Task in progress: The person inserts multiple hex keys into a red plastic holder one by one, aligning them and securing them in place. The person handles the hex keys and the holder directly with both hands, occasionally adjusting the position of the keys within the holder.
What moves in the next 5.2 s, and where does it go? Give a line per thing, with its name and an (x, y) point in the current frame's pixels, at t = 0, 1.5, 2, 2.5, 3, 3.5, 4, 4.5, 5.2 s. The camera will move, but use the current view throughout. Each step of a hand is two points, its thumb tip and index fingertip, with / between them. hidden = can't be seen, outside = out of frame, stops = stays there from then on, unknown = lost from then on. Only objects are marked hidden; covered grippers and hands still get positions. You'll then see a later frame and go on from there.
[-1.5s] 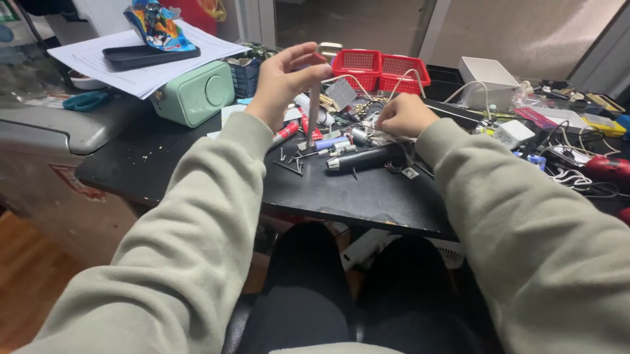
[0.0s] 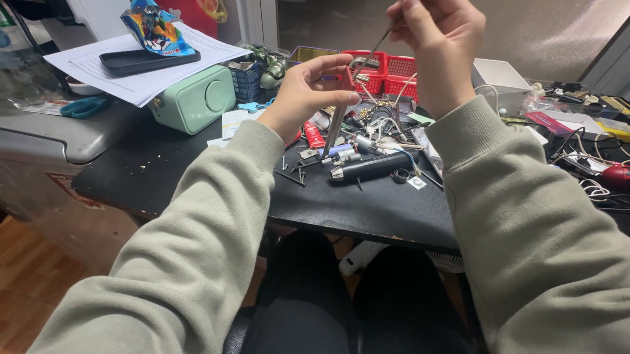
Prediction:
red plastic holder with hex keys: (345, 83) (345, 80) (344, 81) (349, 81) (332, 83) (301, 74) (309, 63) (374, 53) (366, 58)
thin silver hex key: (382, 39) (354, 68) (352, 81) (355, 83) (337, 87) hidden hidden hidden hidden
left hand: (357, 101)/(353, 60) (357, 90)/(352, 56) (356, 95)/(351, 58) (360, 97)/(356, 59) (344, 100)/(338, 60) (313, 87)/(303, 46) (322, 70)/(308, 38) (387, 60)/(374, 31) (377, 64)/(365, 36)
right hand: outside/(399, 4) (370, 59)/(353, 51) (359, 78)/(361, 73) (362, 79)/(362, 76) (346, 76)/(344, 78) (361, 68)/(356, 65) (390, 90)/(386, 87) (390, 127)/(387, 125) (377, 136)/(379, 144)

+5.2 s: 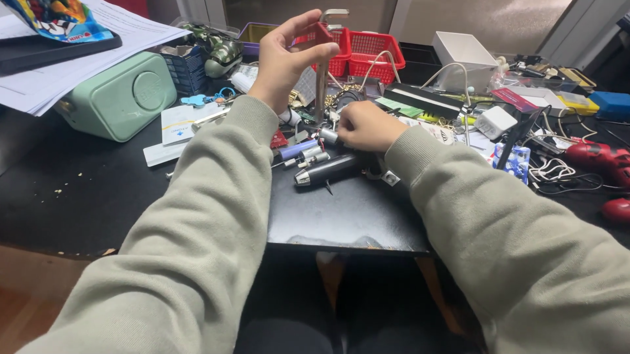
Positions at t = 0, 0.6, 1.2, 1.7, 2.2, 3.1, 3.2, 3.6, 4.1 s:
slim silver hex key: hidden (369, 19) (353, 25) (340, 29) (333, 39) (327, 50) stops
left hand: (336, 48)/(320, 14) (334, 58)/(318, 17) (339, 65)/(325, 21) (340, 69)/(324, 21) (336, 65)/(321, 22) stops
right hand: (344, 129)/(346, 137) (376, 14)/(386, 16) unknown

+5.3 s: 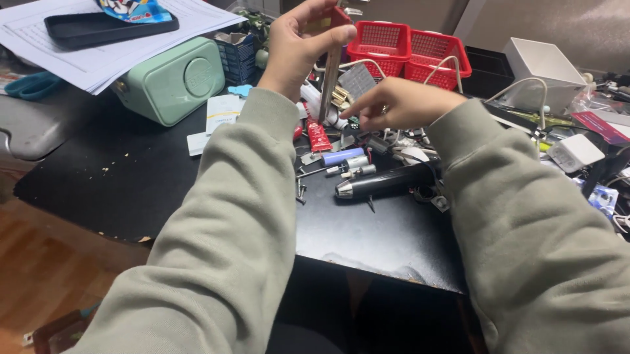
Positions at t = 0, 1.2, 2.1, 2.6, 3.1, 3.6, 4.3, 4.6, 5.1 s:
red plastic holder with hex keys: (338, 26) (341, 35) (344, 35) (345, 36) (346, 36) (346, 36) (350, 38) stops
left hand: (354, 32)/(344, 6) (359, 41)/(350, 26) (361, 43)/(351, 26) (361, 45)/(350, 17) (361, 45)/(352, 16) (361, 46)/(352, 17) (365, 49)/(352, 16) stops
right hand: (361, 128)/(342, 120) (359, 115)/(354, 117) (355, 125)/(345, 121) (356, 131)/(349, 129) (356, 135)/(351, 131) (365, 128)/(359, 127) (365, 129)/(362, 129) (366, 126)/(364, 127) (366, 123)/(368, 122)

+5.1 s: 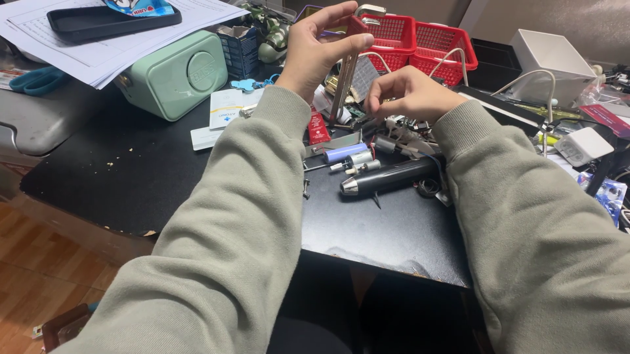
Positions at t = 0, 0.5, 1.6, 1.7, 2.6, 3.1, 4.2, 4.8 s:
red plastic holder with hex keys: (356, 29) (357, 29) (358, 31) (358, 30) (471, 18) (500, 44) (550, 86) (549, 101)
long thick silver hex key: hidden hidden hidden hidden (544, 170) hidden outside (602, 46)
left hand: (372, 41)/(359, 7) (372, 42)/(359, 6) (373, 42)/(361, 7) (373, 42)/(361, 7) (487, 33)/outside (517, 61)/(507, 2) (551, 112)/(561, 39) (559, 131)/(566, 48)
right hand: (372, 116)/(374, 114) (370, 115)/(370, 112) (373, 106)/(367, 107) (371, 110)/(364, 109) (538, 121)/(528, 119) (509, 181)/(507, 180) outside outside

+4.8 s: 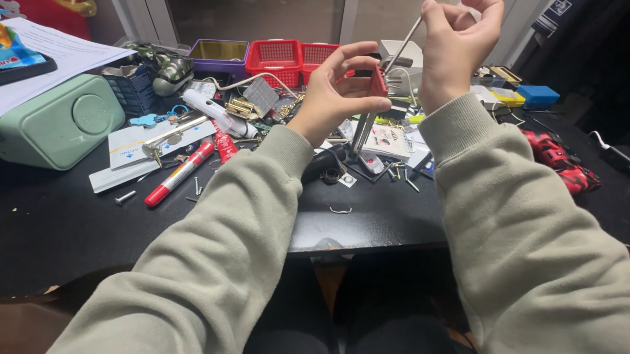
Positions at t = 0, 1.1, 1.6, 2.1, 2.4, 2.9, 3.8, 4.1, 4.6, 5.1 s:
red plastic holder with hex keys: (378, 87) (376, 85) (375, 82) (374, 83) (370, 76) (372, 63) (392, 71) (391, 78) (381, 77) (381, 92)
long thick silver hex key: (404, 44) (407, 23) (398, 31) (394, 31) (375, 69) (362, 96) (379, 106) (376, 114) (367, 117) (368, 132)
left hand: (389, 107)/(377, 49) (387, 104)/(373, 49) (386, 101)/(372, 46) (384, 102)/(370, 47) (380, 94)/(364, 41) (381, 82)/(364, 25) (407, 102)/(387, 25) (406, 105)/(387, 29) (399, 100)/(373, 29) (396, 109)/(374, 49)
right hand: (430, 2)/outside outside outside/(433, 5) outside (381, 31)/(414, 6) (453, 4)/(445, 13) (430, 48)/(412, 53) (429, 53)/(415, 64) (403, 59)/(396, 53) (401, 73)/(409, 68)

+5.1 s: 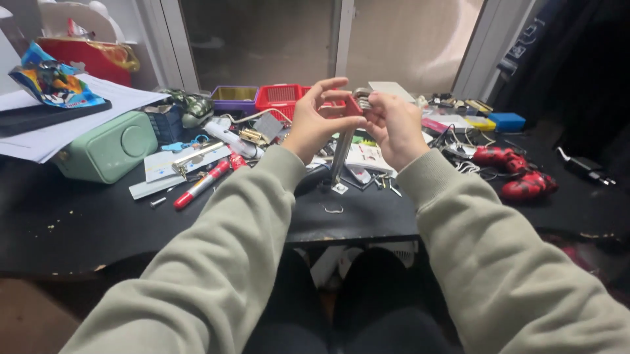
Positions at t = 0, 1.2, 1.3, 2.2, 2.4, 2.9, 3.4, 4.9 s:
red plastic holder with hex keys: (352, 109) (356, 90) (352, 91) (332, 82) (345, 84) (370, 100) (379, 102) (286, 71)
long thick silver hex key: (345, 138) (349, 123) (346, 124) (341, 113) (353, 116) (372, 130) (378, 132) (293, 101)
left hand: (363, 120)/(346, 80) (364, 101)/(348, 65) (360, 101)/(345, 68) (315, 76)/(334, 71) (331, 81)/(348, 73) (363, 97)/(370, 79) (371, 98)/(377, 81) (279, 72)/(279, 58)
right hand: (369, 97)/(375, 93) (361, 136)/(351, 137) (359, 132)/(350, 133) (397, 133)/(393, 129) (408, 152)/(398, 149) (404, 173)/(389, 174) (406, 166)/(390, 167) (343, 126)/(328, 128)

